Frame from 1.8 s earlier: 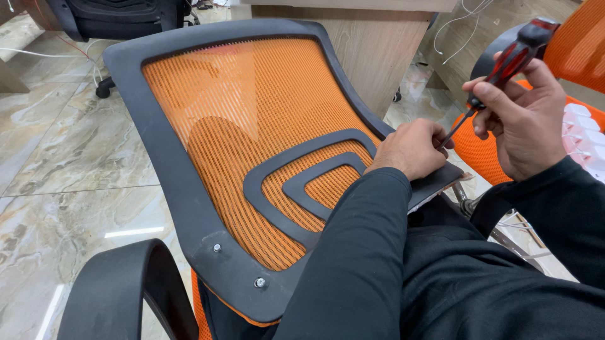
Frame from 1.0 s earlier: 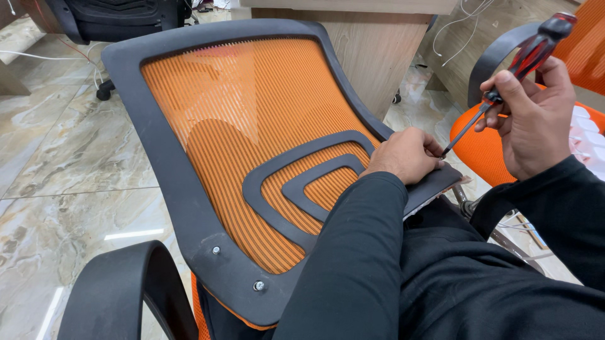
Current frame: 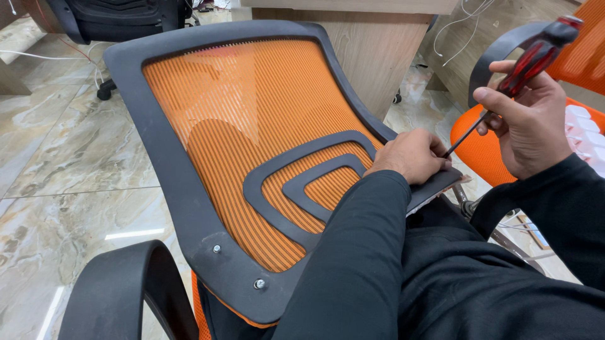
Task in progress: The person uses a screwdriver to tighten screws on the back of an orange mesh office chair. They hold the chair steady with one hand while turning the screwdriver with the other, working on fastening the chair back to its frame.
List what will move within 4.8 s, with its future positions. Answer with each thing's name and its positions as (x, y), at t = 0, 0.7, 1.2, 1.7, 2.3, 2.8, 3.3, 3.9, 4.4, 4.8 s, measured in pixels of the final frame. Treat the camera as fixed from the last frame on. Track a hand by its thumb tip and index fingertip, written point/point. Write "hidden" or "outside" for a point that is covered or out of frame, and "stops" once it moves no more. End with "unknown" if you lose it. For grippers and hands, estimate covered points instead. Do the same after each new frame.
red and black screwdriver: (510, 86) (540, 100) (515, 98) (490, 104) (502, 100) (510, 97) (492, 105) (491, 104) (492, 102) (488, 97)
left hand: (449, 166)/(444, 157) (444, 168)/(446, 134) (414, 145)/(407, 132) (419, 145)/(407, 140) (414, 144)/(407, 140) (412, 145)/(405, 141) (412, 145)/(406, 142) (415, 143)/(403, 136) stops
right hand: (479, 94)/(491, 73) (554, 58)/(517, 75) (502, 71)/(481, 90) (472, 83)/(454, 102) (484, 76)/(467, 95) (492, 71)/(472, 91) (475, 80)/(456, 100) (472, 81)/(461, 83) (475, 80)/(459, 87) (485, 80)/(496, 61)

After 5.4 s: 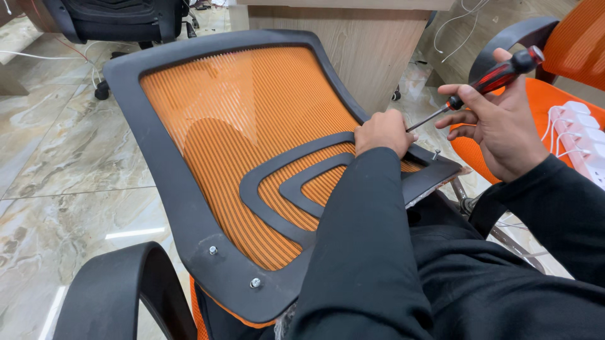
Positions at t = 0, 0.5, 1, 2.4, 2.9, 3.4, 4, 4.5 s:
red and black screwdriver: (476, 90) (483, 87) (508, 84) (527, 88) (512, 90) (504, 90) (493, 84) (496, 87)
silver screw: hidden hidden (413, 135) hidden (428, 152) hidden hidden hidden
left hand: (416, 138)/(401, 133) (409, 141)/(401, 135) (408, 140)/(404, 138) (423, 150)/(426, 153) (426, 159)/(420, 149) (432, 157)/(423, 149) (433, 157)/(426, 153) (436, 158)/(427, 154)
right hand: (469, 90)/(496, 54) (478, 83)/(505, 51) (508, 73)/(525, 57) (526, 73)/(555, 47) (509, 72)/(543, 43) (499, 73)/(532, 44) (488, 80)/(497, 57) (487, 89)/(483, 72)

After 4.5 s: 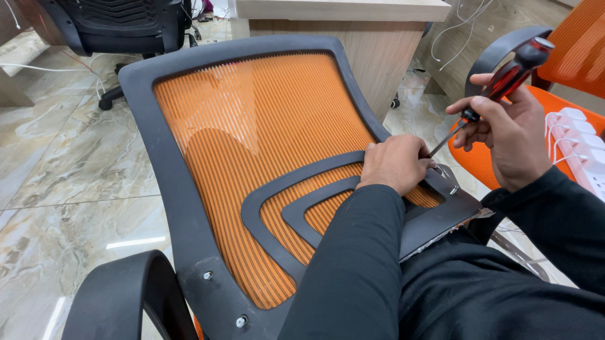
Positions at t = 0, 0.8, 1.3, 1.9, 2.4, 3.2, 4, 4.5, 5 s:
red and black screwdriver: (489, 96) (482, 98) (481, 96) (481, 97) (485, 97) (476, 90) stops
left hand: (434, 166)/(424, 162) (430, 164)/(433, 154) (427, 164)/(433, 155) (426, 168)/(432, 157) (440, 160)/(434, 155) (313, 113)/(316, 107) (81, 14)/(91, 11) (72, 23)/(84, 23) (115, 13)/(125, 21)
right hand: (480, 99)/(477, 82) (485, 102)/(486, 83) (487, 106)/(485, 85) (477, 104)/(484, 92) (473, 103)/(474, 80) (473, 96)/(476, 83) stops

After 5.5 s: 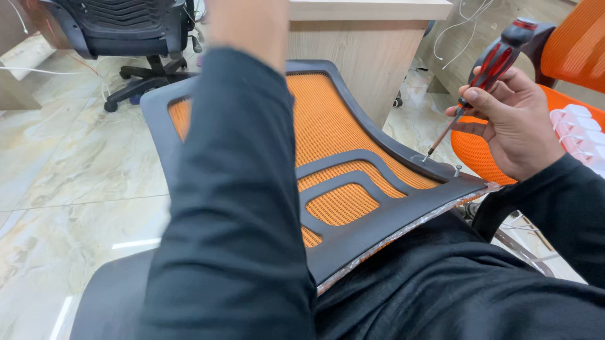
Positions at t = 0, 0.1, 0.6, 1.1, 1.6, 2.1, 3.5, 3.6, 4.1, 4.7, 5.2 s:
red and black screwdriver: (478, 87) (478, 86) (478, 85) (474, 89) (475, 86) (471, 86) (491, 90) (488, 89) stops
left hand: outside outside (437, 164)/(426, 150) (438, 165)/(434, 157) (435, 163)/(431, 152) (435, 163)/(425, 156) stops
right hand: (471, 94)/(477, 77) (470, 92)/(477, 77) (468, 93)/(475, 78) (465, 94)/(471, 80) (472, 89)/(469, 82) (472, 97)/(469, 76) (482, 100)/(488, 62) (478, 101)/(490, 63) (477, 100)/(487, 68) (478, 99)/(492, 62) (479, 101)/(490, 64)

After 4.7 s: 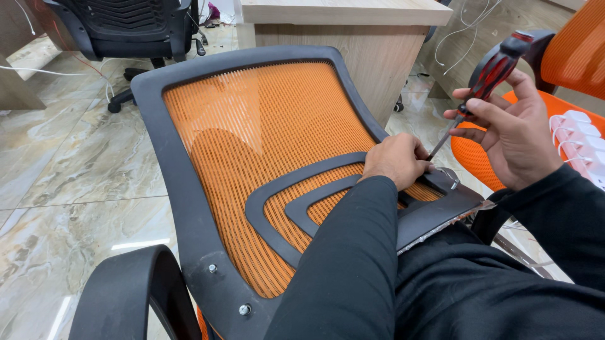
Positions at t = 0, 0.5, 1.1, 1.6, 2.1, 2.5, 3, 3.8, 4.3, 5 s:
right hand: (475, 105)/(489, 68) (476, 107)/(487, 70) (468, 112)/(485, 71) (468, 109)/(484, 75) (465, 112)/(482, 78) (467, 110)/(484, 72) (471, 111)/(491, 62) (473, 109)/(492, 64) (473, 108)/(488, 65) (468, 109)/(487, 73)

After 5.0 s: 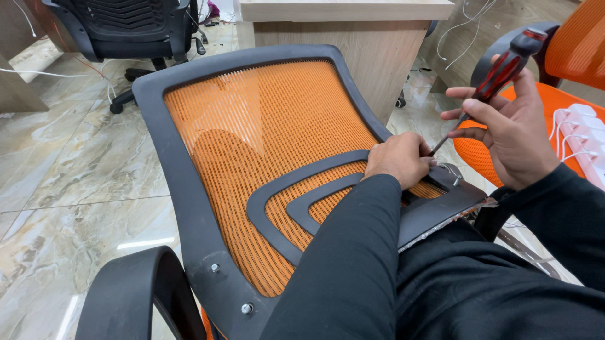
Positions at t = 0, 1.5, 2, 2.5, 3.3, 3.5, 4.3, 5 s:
red and black screwdriver: (484, 91) (480, 89) (484, 92) (494, 96) (468, 127) (468, 131) (453, 138) (453, 140)
left hand: (437, 164)/(427, 158) (436, 162)/(426, 156) (434, 162)/(425, 156) (432, 163)/(425, 156) (432, 161)/(432, 159) (429, 158)/(429, 155) (417, 150)/(419, 143) (421, 156)/(422, 148)
right hand: (469, 105)/(488, 68) (467, 107)/(491, 60) (471, 104)/(490, 69) (464, 101)/(475, 75) (449, 129)/(455, 113) (452, 132)/(453, 123) (435, 124)/(415, 137) (436, 125)/(418, 138)

